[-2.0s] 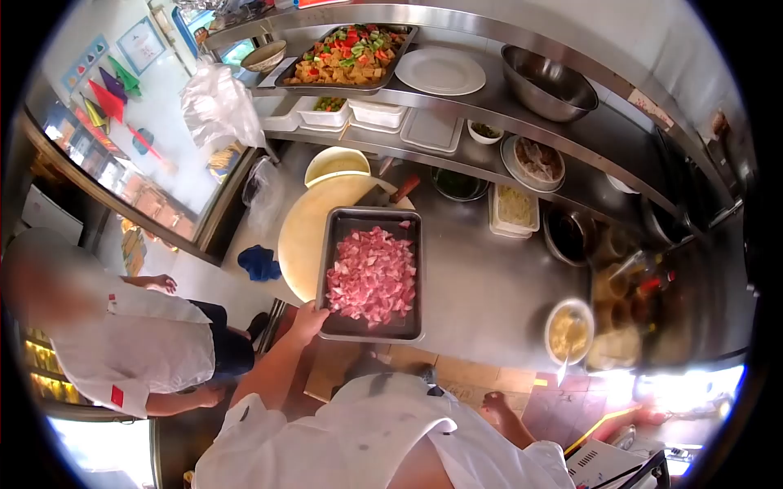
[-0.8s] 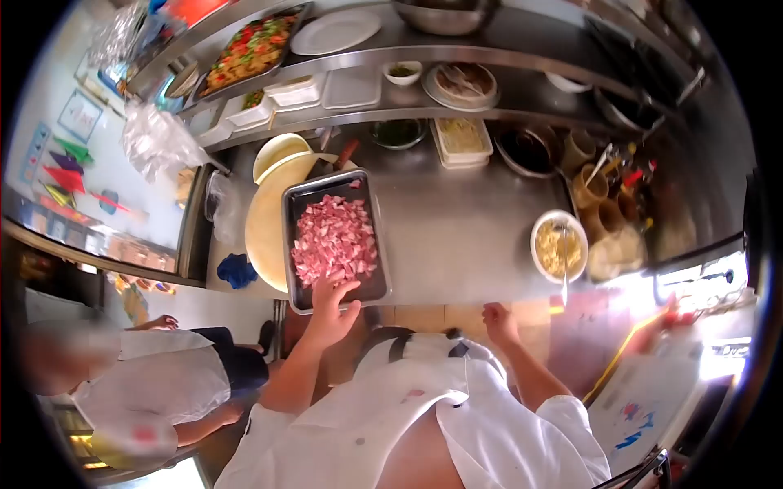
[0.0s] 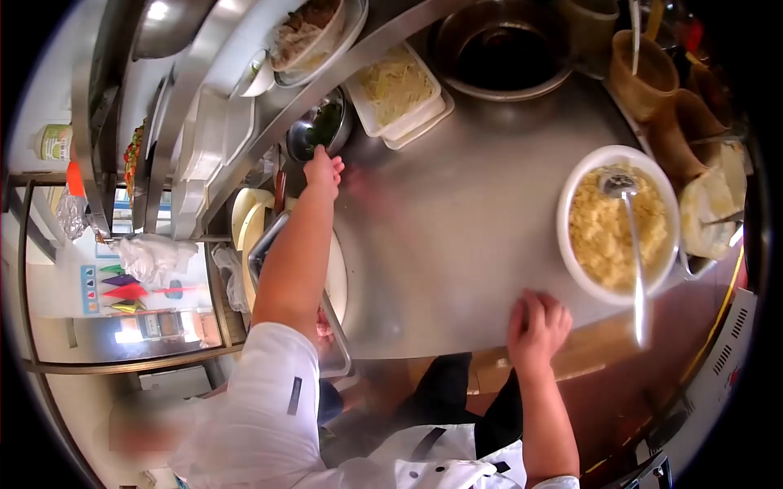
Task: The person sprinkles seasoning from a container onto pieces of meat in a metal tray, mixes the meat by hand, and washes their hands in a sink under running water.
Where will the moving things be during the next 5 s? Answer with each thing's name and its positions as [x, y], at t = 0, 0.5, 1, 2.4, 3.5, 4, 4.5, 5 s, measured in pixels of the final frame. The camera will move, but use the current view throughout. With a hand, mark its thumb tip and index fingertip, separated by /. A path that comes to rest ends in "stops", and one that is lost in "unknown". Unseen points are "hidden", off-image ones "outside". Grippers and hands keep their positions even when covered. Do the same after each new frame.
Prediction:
steel bowl with green herbs: [318, 126] [341, 168] [344, 184] stops
seasoning shaker with green flip cap: hidden hidden hidden [302, 152] [265, 434] [228, 400] [223, 390] [247, 309]
left hand: [319, 145]/[328, 154] [328, 207]/[337, 220] [280, 137]/[265, 125] [303, 162]/[302, 134] [286, 452]/[282, 420] [242, 410]/[245, 392] [228, 409]/[228, 383] [250, 314]/[245, 305]
right hand: [527, 304]/[530, 293] [528, 297]/[530, 288] [526, 300]/[528, 292] [526, 302]/[526, 290] [261, 448]/[244, 416] [206, 391]/[218, 379] [204, 343]/[225, 358] [294, 323]/[302, 319]

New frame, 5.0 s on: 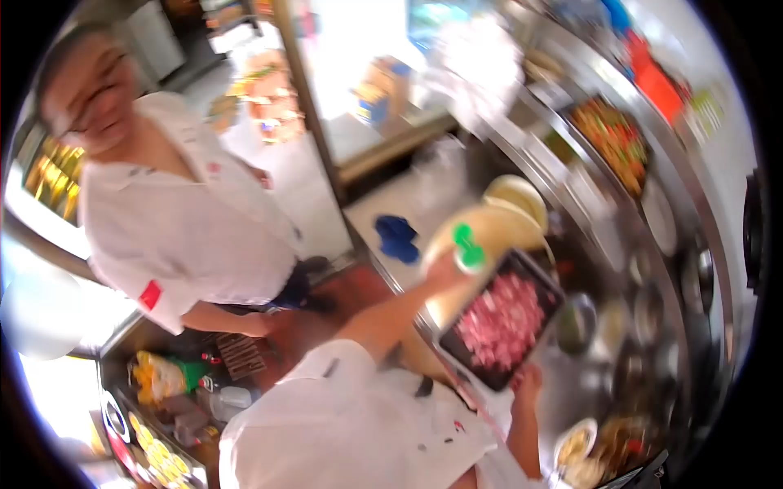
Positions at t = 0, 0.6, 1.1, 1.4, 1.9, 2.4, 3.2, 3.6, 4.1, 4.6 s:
rectangular metal tray: [502, 319] [502, 319] [502, 319] [502, 319] [502, 319] [502, 319] [502, 319] [498, 313] [500, 298] [496, 294]
pile of raw meat pieces: [500, 320] [503, 312] [490, 310] [499, 314] [501, 313] [505, 311] [513, 309] [495, 316] [498, 295] [496, 295]
seasoning shaker with green flip cap: [466, 260] [458, 253] [458, 253] [458, 253] [458, 253] [458, 253] [458, 253] [458, 253] [489, 251] [495, 289]
left hand: [474, 277]/[455, 245] [514, 358]/[538, 329] [509, 343]/[529, 320] [487, 357]/[515, 335] [494, 350]/[506, 333] [484, 352]/[502, 340] [517, 317]/[525, 307] [444, 268]/[446, 243] [494, 267]/[495, 238] [497, 308]/[500, 283]
right hand: [529, 365]/[526, 363] [502, 371]/[517, 364] [501, 370]/[514, 365] [501, 371]/[515, 367] [499, 372]/[515, 369] [497, 370]/[515, 371] [497, 373]/[516, 370] [496, 372]/[514, 371] [524, 347]/[531, 347] [508, 394]/[507, 387]

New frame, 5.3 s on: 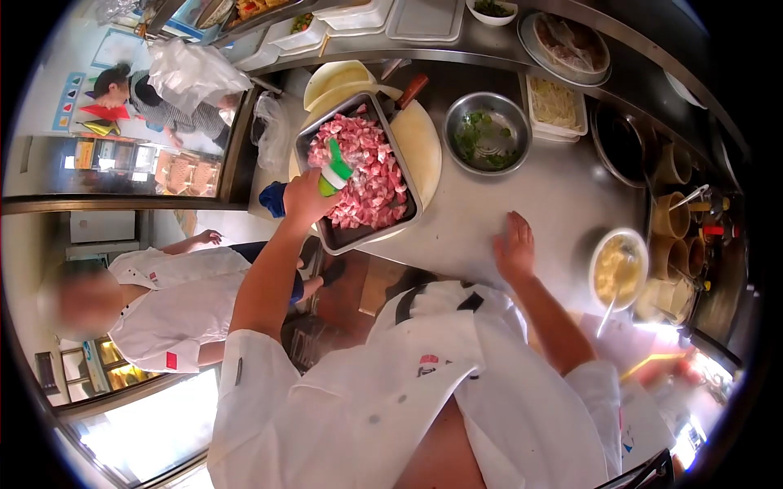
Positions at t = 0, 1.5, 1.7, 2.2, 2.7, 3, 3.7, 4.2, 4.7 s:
seasoning shaker with green flip cap: [329, 182] [332, 212] [323, 199] [347, 205] [342, 161] [328, 147] [310, 185] [325, 178] [333, 218]
left hand: [339, 193]/[321, 173] [341, 223]/[323, 208] [336, 210]/[318, 197] [354, 216]/[338, 194] [350, 174]/[331, 161] [337, 157]/[318, 145] [322, 193]/[301, 186] [336, 188]/[316, 176] [340, 231]/[325, 212]
right hand: [498, 239]/[509, 215] [476, 230]/[475, 208] stops

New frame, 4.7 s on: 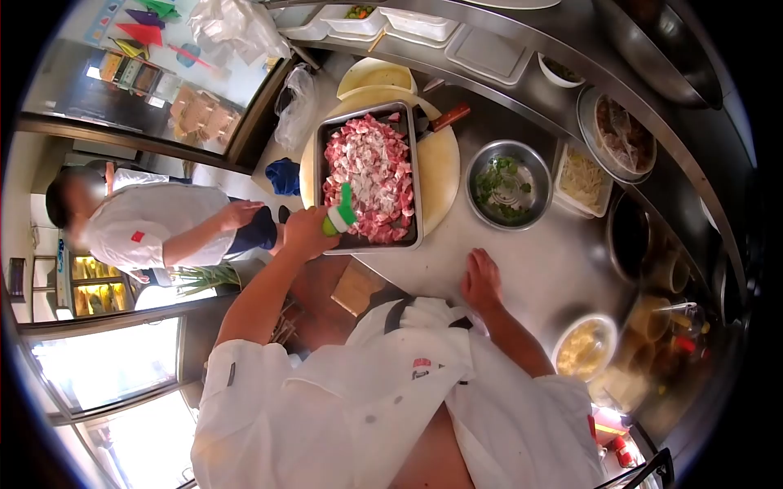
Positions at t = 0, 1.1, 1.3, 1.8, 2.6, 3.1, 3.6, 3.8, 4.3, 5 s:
steel bowl with green herbs: [508, 185] [508, 185] [508, 185] [508, 185] [508, 185] [508, 185] [513, 250] [523, 271] [497, 220] [502, 108]
seasoning shaker with green flip cap: [334, 221] [333, 224] [323, 234] [335, 247] [456, 278] [462, 216] [497, 139] [491, 108] hidden hidden
left hand: [337, 237]/[328, 212] [341, 239]/[329, 211] [337, 242]/[322, 216] [349, 250]/[315, 206] [470, 283]/[467, 245] [464, 212]/[451, 190] [474, 130]/[477, 134] [479, 96]/[486, 96] [442, 172]/[451, 168] [319, 249]/[315, 239]
right hand: [468, 275]/[471, 256] [468, 274]/[471, 256] [468, 273]/[471, 255] [468, 277]/[470, 257] [430, 300]/[456, 272] [516, 231]/[509, 235] [509, 288]/[508, 286] [515, 311]/[516, 306] [503, 260]/[501, 262] [448, 270]/[446, 268]

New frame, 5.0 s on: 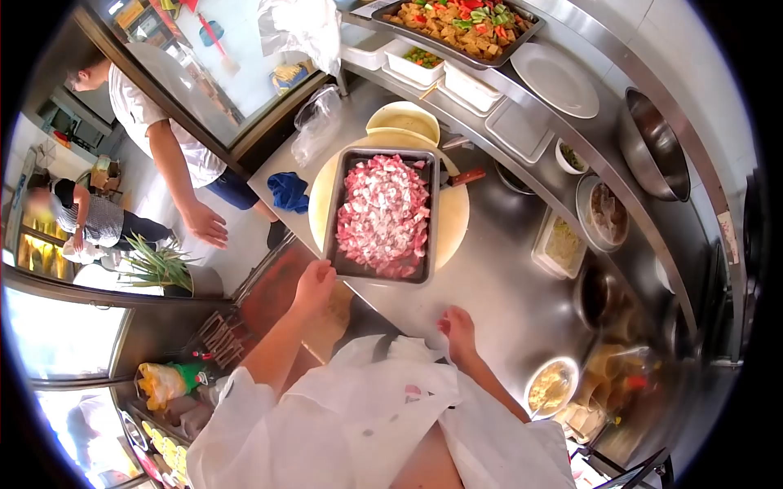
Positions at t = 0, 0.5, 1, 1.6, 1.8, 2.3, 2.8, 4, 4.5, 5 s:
left hand: [333, 272]/[328, 263] [363, 233]/[354, 213] [353, 206]/[362, 206] [378, 228]/[374, 225] [368, 210]/[370, 218] [369, 192]/[368, 181] [390, 182]/[369, 158] [388, 207]/[373, 193] [376, 207]/[372, 192] [372, 167]/[378, 180]
right hand: [451, 310]/[447, 309] [410, 221]/[418, 226] [430, 218]/[417, 226] [404, 216]/[386, 225] [398, 209]/[384, 223] [425, 190]/[415, 198] [407, 158]/[403, 173] [402, 177]/[391, 189] [403, 198]/[389, 208] [403, 185]/[395, 199]

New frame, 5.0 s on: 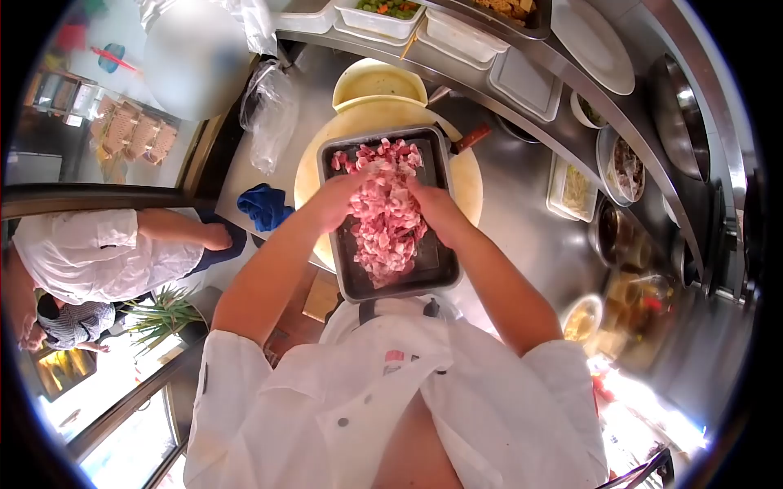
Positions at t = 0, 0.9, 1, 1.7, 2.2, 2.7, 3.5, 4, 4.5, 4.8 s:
pile of raw meat pieces: [387, 210] [385, 231] [384, 225] [382, 230] [380, 232] [383, 233] [389, 219] stops
left hand: [368, 172]/[377, 181] [394, 159]/[384, 153] [386, 170]/[380, 153] [371, 179]/[375, 180] [388, 175]/[388, 167] [390, 202]/[378, 194] [399, 224]/[399, 213] [396, 247]/[395, 233] [358, 228]/[363, 186] [361, 235]/[360, 206]
right hand: [410, 181]/[401, 194] [399, 137]/[382, 151] [409, 143]/[392, 159] [437, 167]/[421, 176] [407, 177]/[391, 176] [383, 195]/[360, 197] [415, 215]/[398, 224] [408, 230]/[386, 239] [416, 220]/[420, 208] [417, 220]/[422, 215]

